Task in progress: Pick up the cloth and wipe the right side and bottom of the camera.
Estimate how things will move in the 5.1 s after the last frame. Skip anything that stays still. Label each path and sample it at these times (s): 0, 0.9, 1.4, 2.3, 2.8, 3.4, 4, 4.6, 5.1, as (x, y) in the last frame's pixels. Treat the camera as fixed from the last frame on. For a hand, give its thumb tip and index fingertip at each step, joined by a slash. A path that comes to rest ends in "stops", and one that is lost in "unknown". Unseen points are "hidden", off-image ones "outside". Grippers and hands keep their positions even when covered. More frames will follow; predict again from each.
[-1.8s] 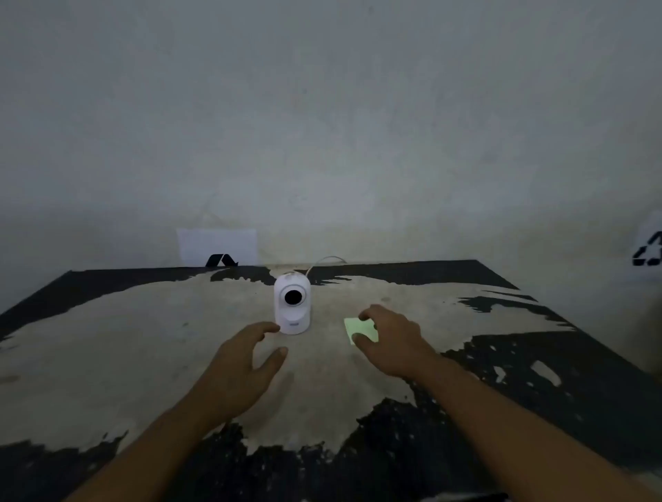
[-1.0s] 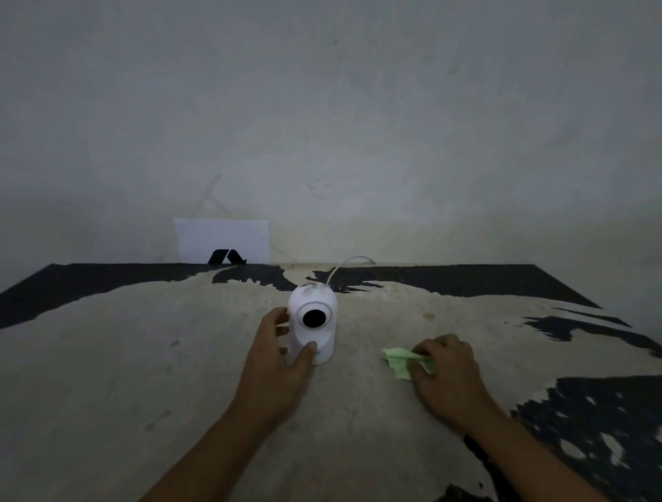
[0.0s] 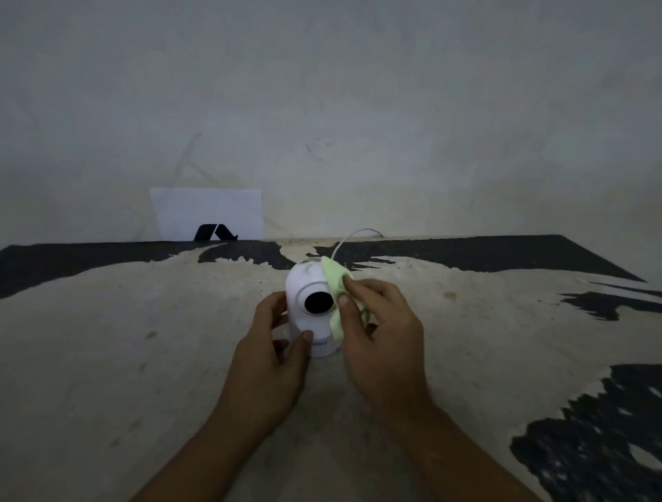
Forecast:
light green cloth: (338, 290) (344, 300) (344, 332) (334, 356) (333, 355) (342, 344) (347, 313) (346, 289) (324, 272)
right hand: (347, 298)/(350, 277) (354, 303)/(350, 296) (347, 313)/(345, 309) (327, 348)/(331, 346) (339, 350)/(337, 343) (351, 331)/(348, 330) (349, 309)/(344, 289) (354, 307)/(350, 271) (350, 305)/(341, 272)

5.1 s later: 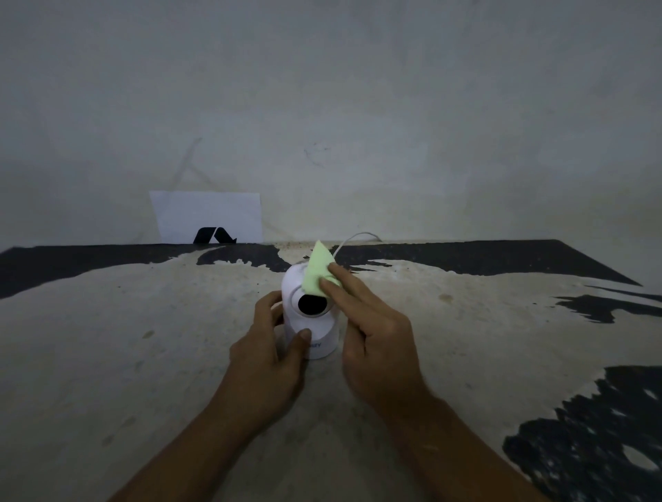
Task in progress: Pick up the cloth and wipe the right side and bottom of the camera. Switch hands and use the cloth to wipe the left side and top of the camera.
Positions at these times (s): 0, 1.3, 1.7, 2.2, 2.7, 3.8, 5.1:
light green cloth: (318, 271) (314, 259) (309, 259) (335, 267) (341, 314) (327, 354) (284, 268)
left hand: (315, 330)/(293, 286) (317, 329)/(296, 287) (317, 329)/(297, 285) (316, 331)/(294, 288) (315, 329)/(292, 289) (316, 333)/(297, 295) (275, 277)/(272, 253)
right hand: (344, 304)/(335, 272) (316, 293)/(318, 257) (316, 303)/(316, 261) (345, 289)/(328, 267) (349, 301)/(346, 277) (322, 335)/(325, 331) (304, 325)/(334, 265)

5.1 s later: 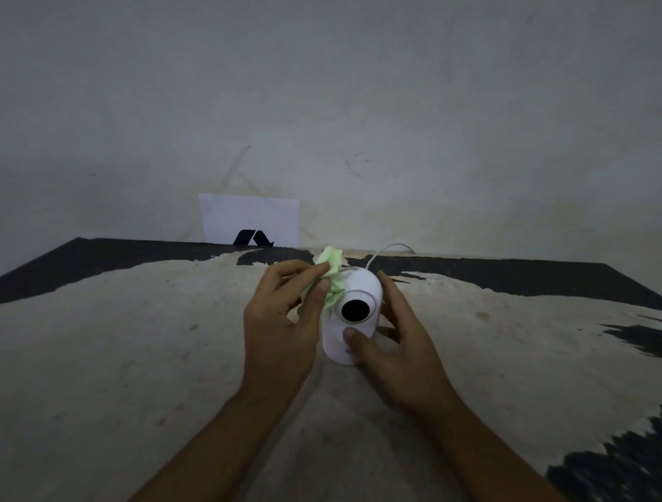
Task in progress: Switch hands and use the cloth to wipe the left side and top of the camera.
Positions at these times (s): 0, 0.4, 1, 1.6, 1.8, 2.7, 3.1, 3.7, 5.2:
light green cloth: (330, 275) (334, 276) (332, 281) (329, 288) (320, 314) (330, 274) (336, 287) (327, 287) (355, 281)
left hand: (321, 283)/(319, 260) (336, 287)/(329, 273) (334, 286)/(327, 273) (318, 285)/(325, 272) (316, 297)/(328, 285) (326, 263)/(329, 248) (339, 275)/(344, 263) (323, 280)/(332, 269) (348, 281)/(360, 270)
right hand: (344, 332)/(374, 275) (346, 330)/(375, 277) (347, 330)/(377, 278) (349, 335)/(373, 276) (349, 334)/(375, 276) (347, 336)/(369, 282) stops

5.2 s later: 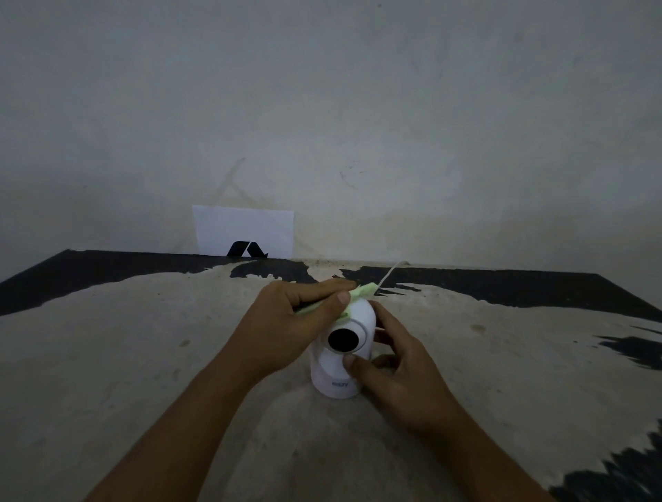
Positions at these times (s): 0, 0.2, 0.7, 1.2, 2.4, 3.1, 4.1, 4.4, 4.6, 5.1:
light green cloth: (350, 296) (324, 298) (330, 299) (341, 292) (316, 329) (299, 346) (317, 338) (341, 305) (372, 313) (312, 356)
left hand: (343, 296)/(355, 284) (326, 287)/(332, 312) (333, 290)/(346, 297) (328, 296)/(344, 291) (312, 322)/(316, 303) (303, 334)/(312, 327) (323, 339)/(325, 321) (331, 328)/(342, 304) (350, 325)/(375, 307) (308, 322)/(329, 320)

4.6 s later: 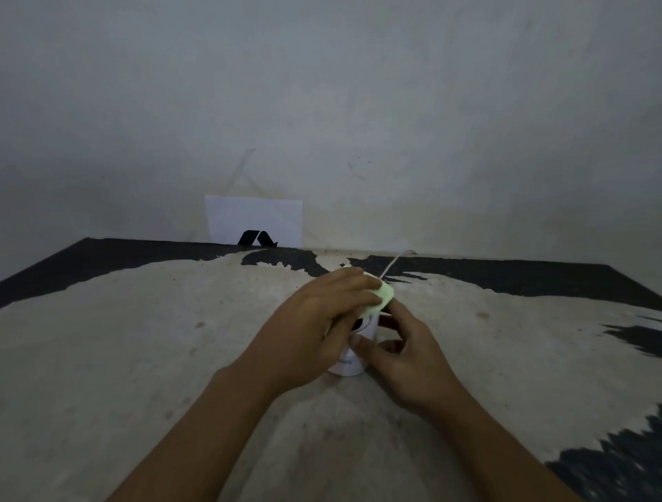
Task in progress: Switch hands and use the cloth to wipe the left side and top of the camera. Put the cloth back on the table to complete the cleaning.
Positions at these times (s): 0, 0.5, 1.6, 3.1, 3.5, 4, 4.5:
light green cloth: (378, 297) (321, 337) (314, 355) (349, 315) (377, 298) (382, 338) (429, 327)
left hand: (357, 308)/(380, 292) (317, 305)/(337, 304) (323, 341)/(320, 332) (344, 305)/(341, 291) (340, 321)/(331, 280) (348, 339)/(334, 282) (354, 350)/(319, 278)
right hand: (351, 337)/(365, 288) (351, 336)/(369, 283) (352, 338)/(371, 284) (355, 312)/(362, 277) (381, 303)/(383, 267) (386, 321)/(372, 301) (442, 333)/(436, 322)

